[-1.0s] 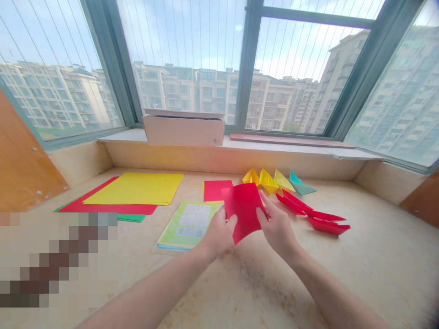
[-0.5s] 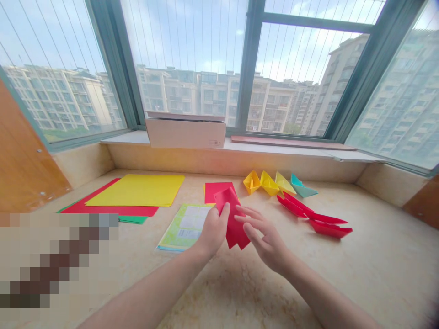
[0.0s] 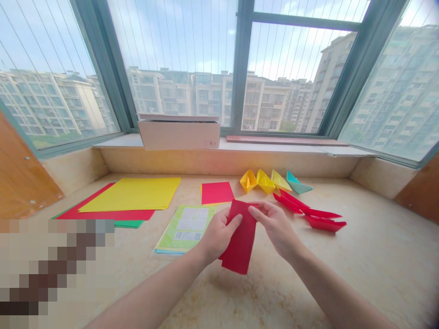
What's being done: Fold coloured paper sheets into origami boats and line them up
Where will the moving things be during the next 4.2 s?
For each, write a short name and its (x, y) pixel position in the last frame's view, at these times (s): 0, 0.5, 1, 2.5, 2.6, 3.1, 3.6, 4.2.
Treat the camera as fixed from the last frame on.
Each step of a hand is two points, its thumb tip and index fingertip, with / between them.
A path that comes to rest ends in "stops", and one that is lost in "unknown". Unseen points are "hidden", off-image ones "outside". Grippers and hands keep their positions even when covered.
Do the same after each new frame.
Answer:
red square paper sheet: (240, 238) (242, 238) (246, 244) (246, 219) (247, 218) (243, 213) (244, 205) (234, 206)
left hand: (246, 215)/(247, 215) (241, 212)/(243, 227) (247, 217)/(246, 239) (248, 215)/(249, 225) (249, 216)/(249, 232) (244, 212)/(249, 233) (244, 212)/(246, 233) (234, 206)/(228, 226)
right hand: (251, 207)/(246, 207) (250, 207)/(249, 209) (249, 210)/(246, 216) (255, 203)/(251, 208) (256, 200)/(252, 208) (252, 204)/(245, 217) (249, 206)/(248, 221) (241, 215)/(245, 233)

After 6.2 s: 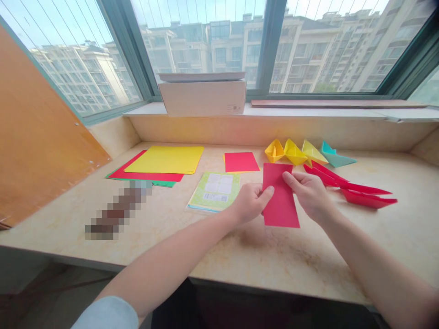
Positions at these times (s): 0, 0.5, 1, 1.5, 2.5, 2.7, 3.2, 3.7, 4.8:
red square paper sheet: (279, 196) (274, 182) (272, 181) (265, 175) (278, 191) (280, 176) (279, 177) (272, 183) (277, 187)
left hand: (276, 188)/(269, 205) (268, 175)/(278, 195) (271, 180)/(274, 184) (273, 191)/(271, 197) (260, 177)/(256, 179) (260, 170)/(253, 171) (260, 167)/(257, 169) (263, 173)/(258, 170) (261, 171)/(260, 173)
right hand: (285, 173)/(280, 185) (281, 175)/(280, 166) (276, 178)/(273, 172) (271, 179)/(260, 176) (289, 177)/(282, 171) (296, 172)/(286, 161) (299, 179)/(286, 176) (295, 185)/(281, 182) (297, 163)/(288, 164)

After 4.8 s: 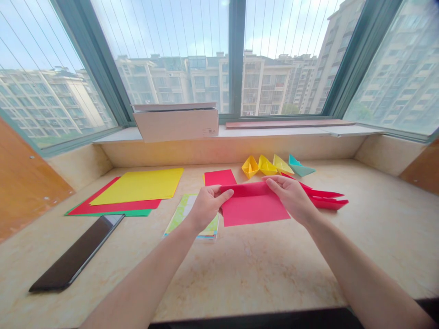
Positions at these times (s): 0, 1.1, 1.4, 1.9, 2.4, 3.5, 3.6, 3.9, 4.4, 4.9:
red square paper sheet: (252, 204) (249, 215) (250, 219) (249, 225) (250, 223) (241, 215) (241, 213) (243, 207) (251, 235) (243, 207)
left hand: (235, 191)/(236, 192) (247, 209)/(243, 219) (250, 206)/(253, 208) (253, 206)/(256, 209) (248, 206)/(251, 205) (230, 187)/(232, 196) (230, 187)/(232, 195) (228, 184)/(228, 194) (249, 219)/(253, 220) (242, 197)/(243, 198)
right hand: (265, 180)/(259, 181) (246, 203)/(245, 208) (253, 194)/(251, 201) (249, 198)/(249, 203) (248, 203)/(246, 207) (256, 196)/(254, 203) (257, 193)/(254, 201) (260, 188)/(253, 183) (251, 205)/(247, 205) (250, 196)/(247, 192)

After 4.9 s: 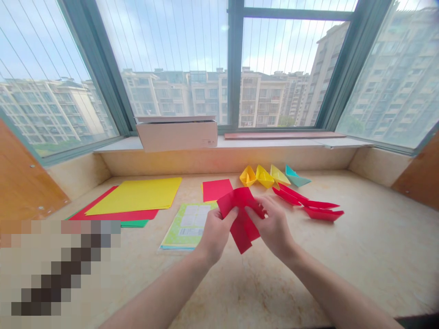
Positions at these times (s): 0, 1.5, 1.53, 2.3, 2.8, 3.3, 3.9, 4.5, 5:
red square paper sheet: (241, 218) (235, 216) (238, 218) (246, 235) (249, 233) (246, 228) (244, 212) (248, 213) (248, 213)
left hand: (240, 207)/(241, 208) (235, 204)/(234, 201) (237, 206)/(236, 203) (242, 211)/(241, 213) (242, 209)/(244, 206) (238, 207)/(237, 208) (231, 198)/(230, 203) (233, 199)/(233, 209) (230, 199)/(231, 213)
right hand: (248, 207)/(245, 202) (239, 219)/(236, 209) (239, 219)/(236, 212) (242, 213)/(241, 228) (244, 210)/(245, 227) (238, 224)/(238, 225) (251, 204)/(249, 210) (257, 196)/(255, 200) (259, 194)/(255, 200)

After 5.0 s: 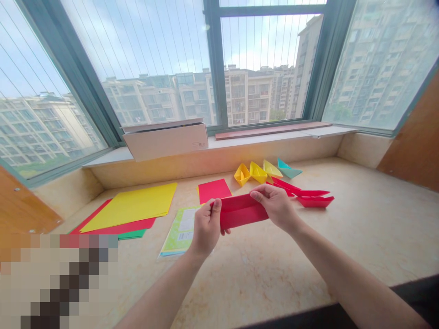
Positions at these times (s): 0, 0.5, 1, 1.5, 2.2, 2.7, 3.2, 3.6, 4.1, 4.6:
red square paper sheet: (242, 210) (245, 227) (234, 203) (240, 204) (231, 203) (228, 208) (246, 235) (248, 233) (250, 226) (253, 215)
left hand: (222, 199)/(226, 213) (231, 217)/(232, 226) (214, 194)/(217, 207) (232, 204)/(229, 203) (217, 196)/(218, 195) (225, 201)/(222, 205) (251, 229)/(251, 225) (253, 230)/(254, 226) (253, 236)/(255, 232) (253, 227)/(253, 236)
right hand: (250, 191)/(249, 197) (242, 215)/(243, 223) (253, 197)/(243, 193) (251, 199)/(247, 200) (242, 212)/(240, 220) (237, 218)/(232, 217) (244, 209)/(243, 210) (248, 205)/(248, 206) (251, 199)/(250, 201) (259, 189)/(259, 191)

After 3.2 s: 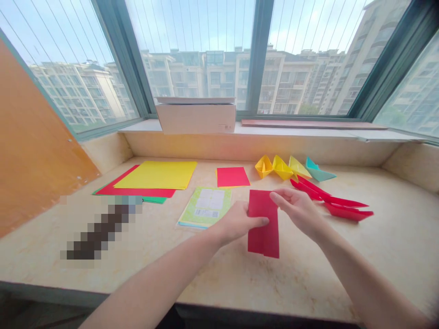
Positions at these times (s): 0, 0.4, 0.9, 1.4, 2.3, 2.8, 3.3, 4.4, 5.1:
red square paper sheet: (264, 225) (266, 224) (270, 217) (275, 207) (264, 227) (263, 223) (264, 223) (260, 215) (258, 217)
left hand: (272, 221)/(271, 217) (274, 222)/(274, 219) (273, 228)/(273, 225) (274, 220)/(271, 228) (271, 215)/(274, 217) (269, 204)/(267, 211) (265, 201)/(267, 213) (260, 192)/(269, 200) (256, 192)/(260, 204)
right hand: (268, 199)/(264, 200) (272, 196)/(269, 197) (276, 191)/(273, 193) (288, 183)/(285, 185) (268, 197)/(266, 198) (265, 200)/(255, 198) (264, 200)/(257, 198) (270, 192)/(260, 197) (265, 198)/(260, 204)

